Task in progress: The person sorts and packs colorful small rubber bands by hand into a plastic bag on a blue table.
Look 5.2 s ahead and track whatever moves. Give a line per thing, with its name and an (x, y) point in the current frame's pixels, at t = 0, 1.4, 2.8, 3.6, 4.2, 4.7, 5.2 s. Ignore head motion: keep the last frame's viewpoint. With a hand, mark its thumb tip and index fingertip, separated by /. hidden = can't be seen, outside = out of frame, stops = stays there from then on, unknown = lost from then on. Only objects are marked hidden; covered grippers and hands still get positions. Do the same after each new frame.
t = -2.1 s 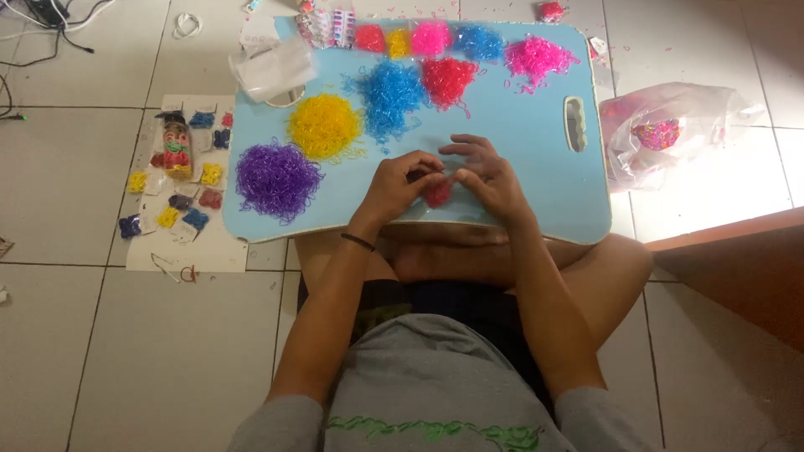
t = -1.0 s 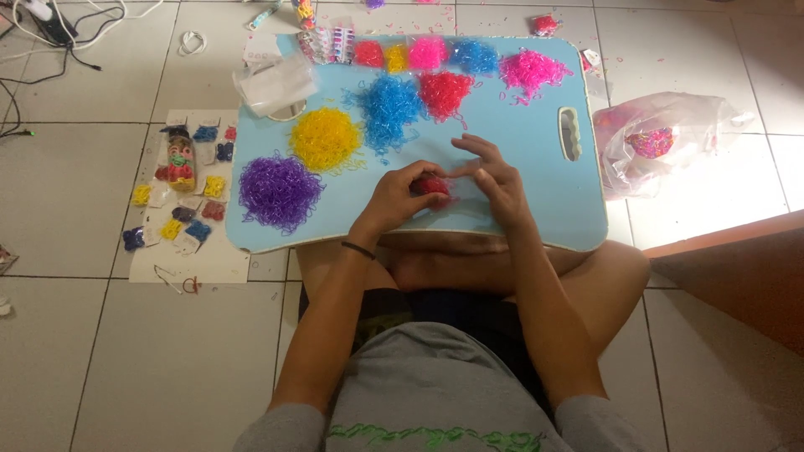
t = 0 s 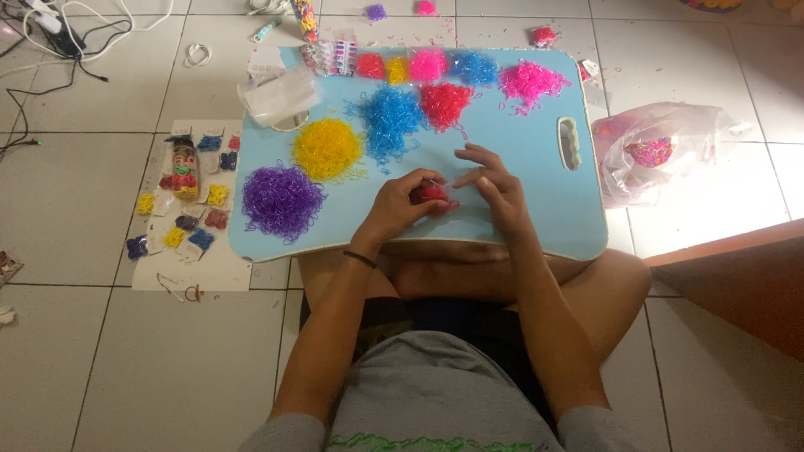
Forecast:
right hand: (476, 182)/(453, 187) (475, 184)/(455, 188) (481, 181)/(461, 192) (459, 195)/(455, 206) (468, 187)/(466, 193) (450, 130)/(468, 123) (474, 116)/(469, 117)

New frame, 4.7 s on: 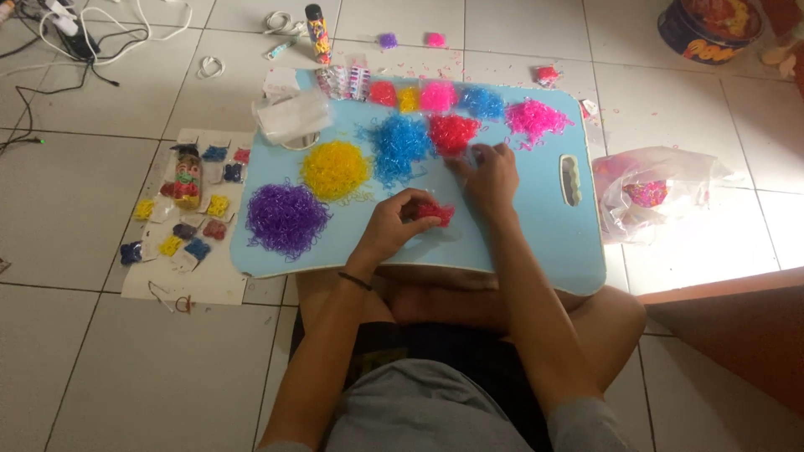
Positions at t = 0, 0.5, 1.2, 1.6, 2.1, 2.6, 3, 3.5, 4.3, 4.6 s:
small clear plastic bag of red rubber bands: (433, 211) (431, 209) (429, 205) (428, 205) (426, 204) (428, 206) (400, 182) stops
left hand: (439, 224)/(435, 202) (437, 223)/(432, 201) (436, 220)/(431, 197) (434, 220)/(430, 199) (432, 220)/(431, 198) (433, 220)/(432, 196) (413, 196)/(397, 174) (403, 192)/(383, 171) (407, 196)/(391, 176) (407, 196)/(392, 176)
right hand: (454, 158)/(471, 152) (477, 147)/(473, 147) (467, 162)/(462, 159) (443, 187)/(442, 188) (437, 177)/(444, 188) (443, 176)/(440, 165) (429, 232)/(423, 214) (437, 198)/(449, 166) (454, 167)/(454, 159) (456, 163)/(457, 159)

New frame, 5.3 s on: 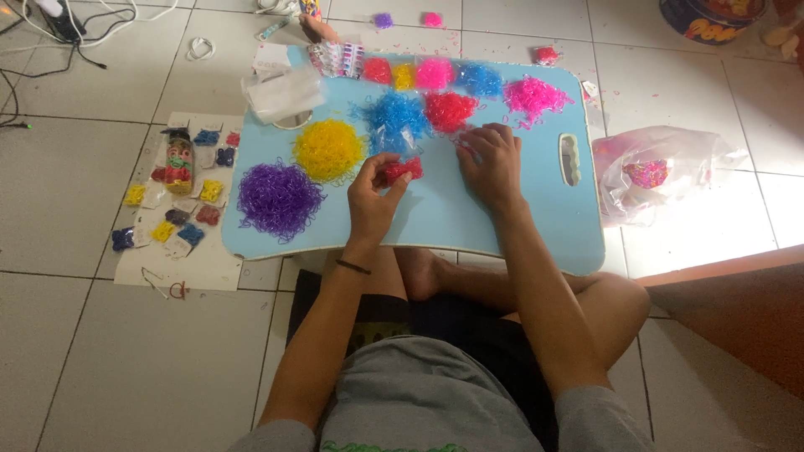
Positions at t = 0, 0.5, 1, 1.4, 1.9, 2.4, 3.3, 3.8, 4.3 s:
small clear plastic bag of red rubber bands: (401, 161) (402, 160) (404, 161) (404, 162) (404, 164) (415, 180) (422, 186) stops
small clump of red rubber bands: (464, 141) (466, 149) (472, 152) (482, 158) hidden hidden hidden hidden hidden
left hand: (410, 177)/(396, 157) (412, 174)/(399, 155) (414, 176)/(400, 156) (413, 177)/(400, 157) (415, 180)/(402, 159) (423, 191)/(415, 169) (428, 201)/(426, 177) stops
right hand: (460, 145)/(459, 142) (467, 145)/(465, 144) (493, 144)/(489, 133) (469, 154)/(467, 153) (474, 162)/(466, 150) (482, 166)/(480, 170) (445, 158)/(432, 154) (419, 163)/(443, 165) (443, 141)/(427, 114)

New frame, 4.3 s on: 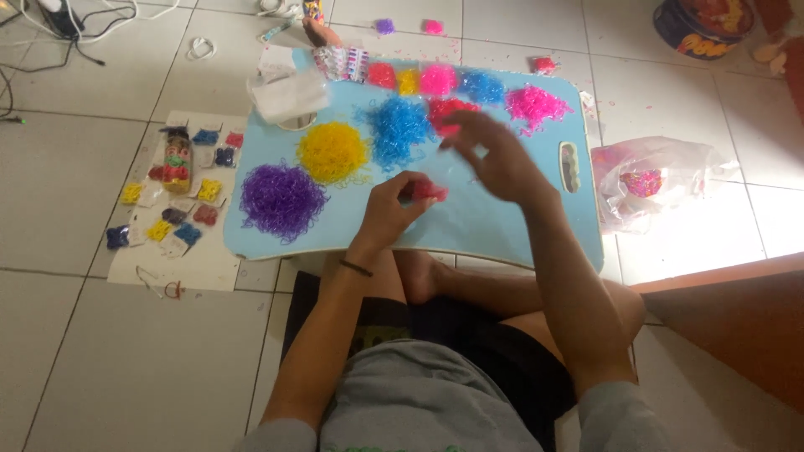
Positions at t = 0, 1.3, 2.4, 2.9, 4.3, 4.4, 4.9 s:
small clear plastic bag of red rubber bands: (428, 187) (401, 161) (403, 162) (402, 161) (402, 159) (402, 159) (431, 178)
left hand: (431, 201)/(429, 180) (411, 177)/(393, 159) (416, 178)/(399, 160) (415, 178)/(399, 158) (417, 178)/(399, 160) (417, 177)/(400, 159) (435, 196)/(431, 174)
right hand: (453, 143)/(438, 117) (441, 196)/(439, 184) (469, 223)/(465, 203) (477, 217)/(474, 205) (452, 260)/(451, 249) (447, 262)/(451, 251) (473, 192)/(470, 185)

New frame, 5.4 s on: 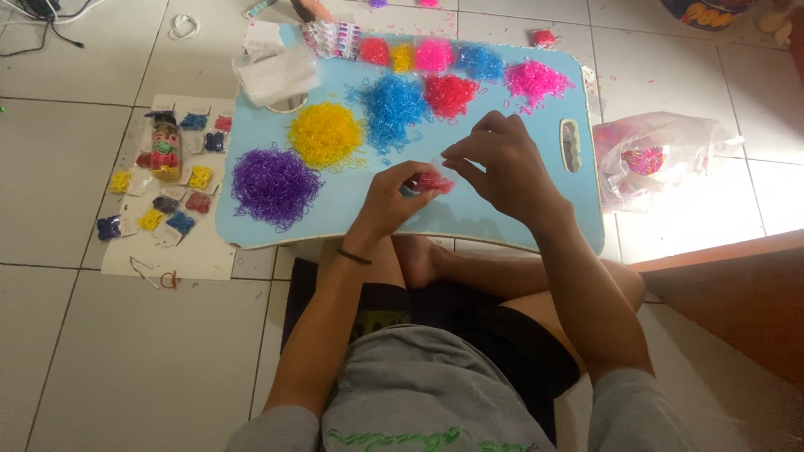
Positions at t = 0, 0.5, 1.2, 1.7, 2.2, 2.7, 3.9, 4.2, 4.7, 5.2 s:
small clear plastic bag of red rubber bands: (432, 178) (429, 170) (427, 167) (430, 170) (434, 179) (436, 181) (437, 176) (436, 171) (428, 156) (429, 153)
left hand: (435, 191)/(436, 173) (435, 188)/(430, 166) (435, 184)/(428, 162) (433, 186)/(431, 164) (435, 193)/(435, 169) (435, 196)/(436, 169) (431, 175)/(426, 173) (436, 177)/(431, 164) (426, 168)/(423, 156) (427, 168)/(422, 159)
right hand: (454, 159)/(448, 160) (440, 261)/(443, 258) (435, 260)/(437, 255) (474, 177)/(465, 169) (441, 166)/(459, 170) (438, 168)/(455, 172) (449, 179)/(446, 174) (446, 175)/(443, 169) (458, 148)/(455, 145) (467, 111)/(474, 108)

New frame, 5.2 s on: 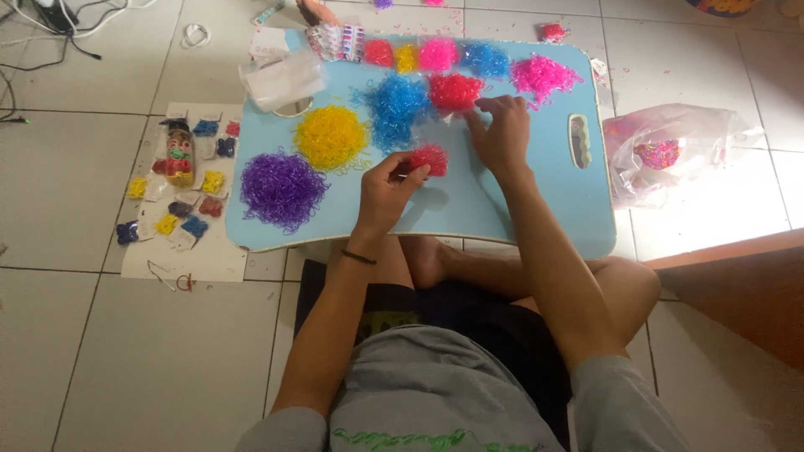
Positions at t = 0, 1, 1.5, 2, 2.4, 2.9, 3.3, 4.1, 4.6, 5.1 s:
small clear plastic bag of red rubber bands: (430, 154) (430, 156) (430, 157) (431, 162) (433, 165) (436, 167) (437, 169) (440, 173) (443, 177) (432, 169)
left hand: (428, 169)/(423, 160) (428, 171)/(422, 160) (427, 171)/(422, 160) (427, 177)/(425, 164) (429, 182)/(426, 167) (431, 184)/(428, 167) (433, 183)/(429, 167) (434, 186)/(432, 173) (437, 189)/(434, 174) (435, 179)/(430, 169)
right hand: (470, 110)/(477, 107) (478, 106)/(473, 104) (478, 104)/(475, 101) (485, 99)/(486, 94) (452, 128)/(450, 118) (451, 135)/(451, 131) (455, 135)/(455, 131) (434, 142)/(456, 164) (431, 137)/(451, 162) (441, 174)/(443, 154)

